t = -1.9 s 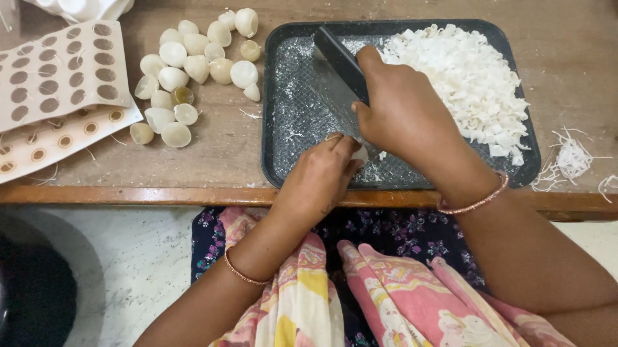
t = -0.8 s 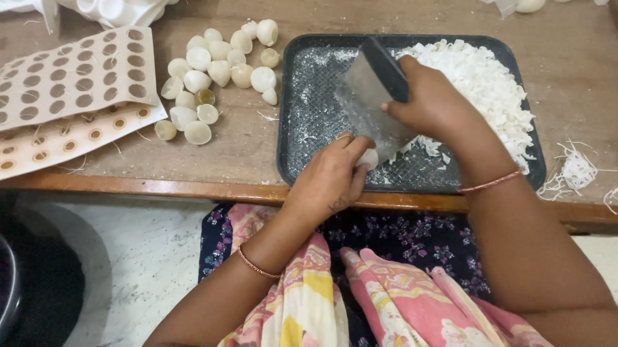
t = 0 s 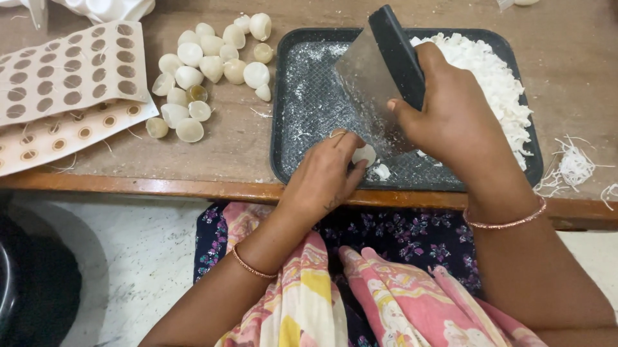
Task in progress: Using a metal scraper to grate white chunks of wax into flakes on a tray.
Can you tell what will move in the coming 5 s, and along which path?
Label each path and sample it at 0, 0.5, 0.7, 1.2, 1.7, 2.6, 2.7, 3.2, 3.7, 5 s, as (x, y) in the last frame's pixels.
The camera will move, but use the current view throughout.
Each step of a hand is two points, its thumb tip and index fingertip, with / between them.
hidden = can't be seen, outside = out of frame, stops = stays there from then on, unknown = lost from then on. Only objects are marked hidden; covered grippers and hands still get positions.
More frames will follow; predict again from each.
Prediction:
metal scraper with black handle: (380, 79) (344, 80) (338, 84) (382, 86) (403, 84) (341, 84) (344, 84) (361, 83) (372, 82) (401, 123)
right hand: (395, 104)/(413, 72) (364, 108)/(375, 76) (357, 107)/(364, 73) (392, 109)/(405, 79) (413, 104)/(436, 81) (362, 110)/(369, 78) (367, 107)/(372, 73) (377, 110)/(394, 79) (383, 103)/(396, 71) (409, 130)/(418, 118)

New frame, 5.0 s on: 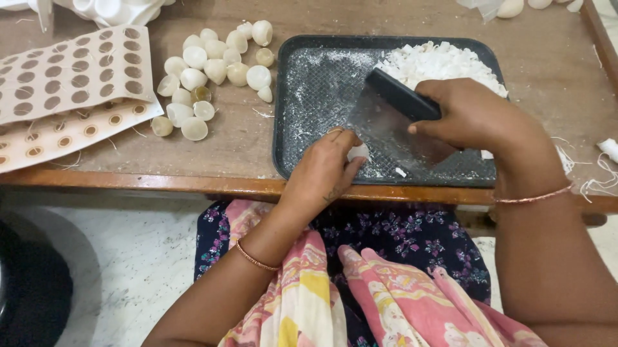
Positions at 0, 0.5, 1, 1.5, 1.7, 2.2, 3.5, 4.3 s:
metal scraper with black handle: (398, 120) (390, 110) (377, 89) (355, 88) (351, 91) (376, 87) (368, 81) (345, 88)
right hand: (406, 127)/(414, 116) (393, 117)/(394, 69) (383, 92)/(404, 19) (361, 86)/(372, 23) (358, 84)/(364, 28) (379, 83)/(390, 18) (374, 72)/(386, 4) (352, 85)/(358, 29)

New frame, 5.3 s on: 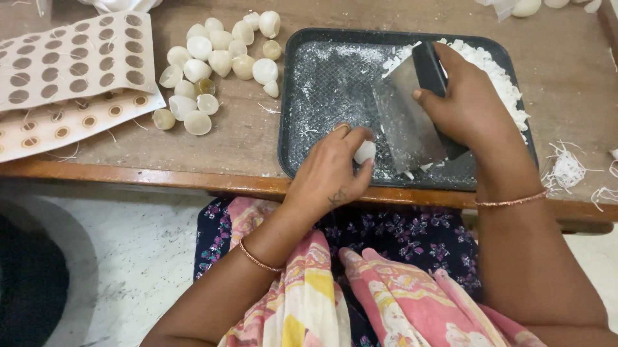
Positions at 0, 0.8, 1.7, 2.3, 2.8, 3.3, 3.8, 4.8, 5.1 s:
metal scraper with black handle: (413, 108) (409, 88) (370, 89) (395, 89) (376, 88) (359, 96) (405, 93) (399, 100) (398, 91)
right hand: (413, 93)/(428, 44) (414, 79)/(442, 15) (374, 82)/(386, 33) (402, 76)/(422, 12) (380, 76)/(385, 22) (363, 86)/(371, 33) (408, 82)/(429, 30) (399, 88)/(410, 40) (404, 83)/(423, 24)

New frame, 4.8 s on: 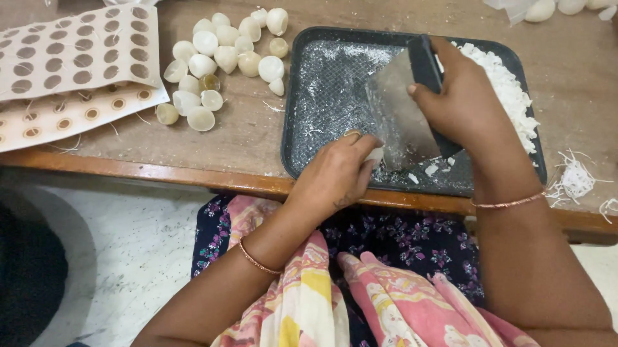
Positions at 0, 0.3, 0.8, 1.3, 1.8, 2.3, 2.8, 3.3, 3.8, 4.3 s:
metal scraper with black handle: (408, 104) (407, 95) (393, 88) (362, 90) (397, 100) (411, 90) (398, 84) (382, 89) (365, 90) (440, 99)
left hand: (373, 161)/(376, 144) (377, 160)/(373, 148) (375, 158)/(372, 146) (372, 161)/(367, 146) (375, 162)/(377, 145) (379, 159)/(378, 148) (380, 160)/(375, 151) (378, 160)/(375, 148) (380, 161)/(378, 145) (386, 166)/(377, 155)
right hand: (408, 92)/(421, 43) (413, 87)/(435, 27) (397, 77)/(410, 21) (367, 86)/(377, 31) (408, 91)/(417, 43) (419, 79)/(439, 25) (404, 78)/(418, 28) (386, 84)/(400, 24) (376, 95)/(381, 41) (455, 82)/(475, 31)

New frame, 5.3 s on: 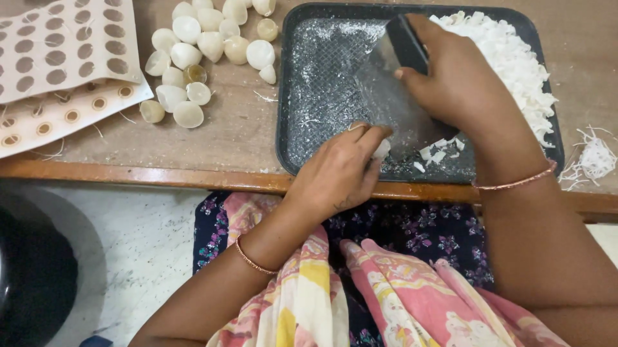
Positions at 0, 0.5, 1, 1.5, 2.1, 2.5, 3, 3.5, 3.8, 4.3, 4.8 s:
metal scraper with black handle: (394, 85) (407, 82) (402, 74) (372, 72) (417, 94) (418, 83) (390, 78) (394, 92) (428, 81) (408, 81) (411, 89)
left hand: (376, 158)/(386, 132) (381, 157)/(376, 148) (382, 156)/(375, 149) (381, 156)/(376, 145) (380, 155)/(380, 143) (384, 157)/(381, 145) (386, 154)/(378, 149) (382, 158)/(380, 142) (379, 157)/(382, 143) stops
right hand: (400, 76)/(407, 20) (414, 73)/(434, 0) (403, 65)/(414, 13) (379, 71)/(380, 6) (420, 73)/(435, 23) (424, 66)/outside (395, 70)/(400, 10) (398, 76)/(409, 29) (435, 64)/(458, 7) (419, 66)/(438, 13) (419, 75)/(436, 25)

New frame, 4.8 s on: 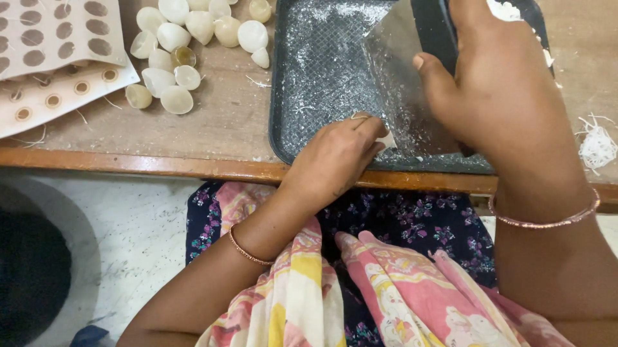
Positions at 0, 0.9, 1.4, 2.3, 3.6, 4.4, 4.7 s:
metal scraper with black handle: (410, 72) (382, 70) (410, 68) (370, 62) (385, 65) (445, 60) (415, 57)
white wax chunk: (386, 140) (391, 141) (382, 138) (385, 138) (383, 141) (371, 139) (376, 137)
left hand: (384, 146)/(378, 137) (384, 147)/(396, 129) (382, 146)/(375, 134) (382, 146)/(378, 137) (381, 147)/(374, 139) (378, 148)/(373, 131) (376, 144)/(374, 129)
right hand: (420, 57)/(438, 2) (388, 65)/outside (422, 47)/(432, 6) (374, 54)/(379, 13) (389, 55)/(399, 11) (459, 38)/outside (425, 41)/outside

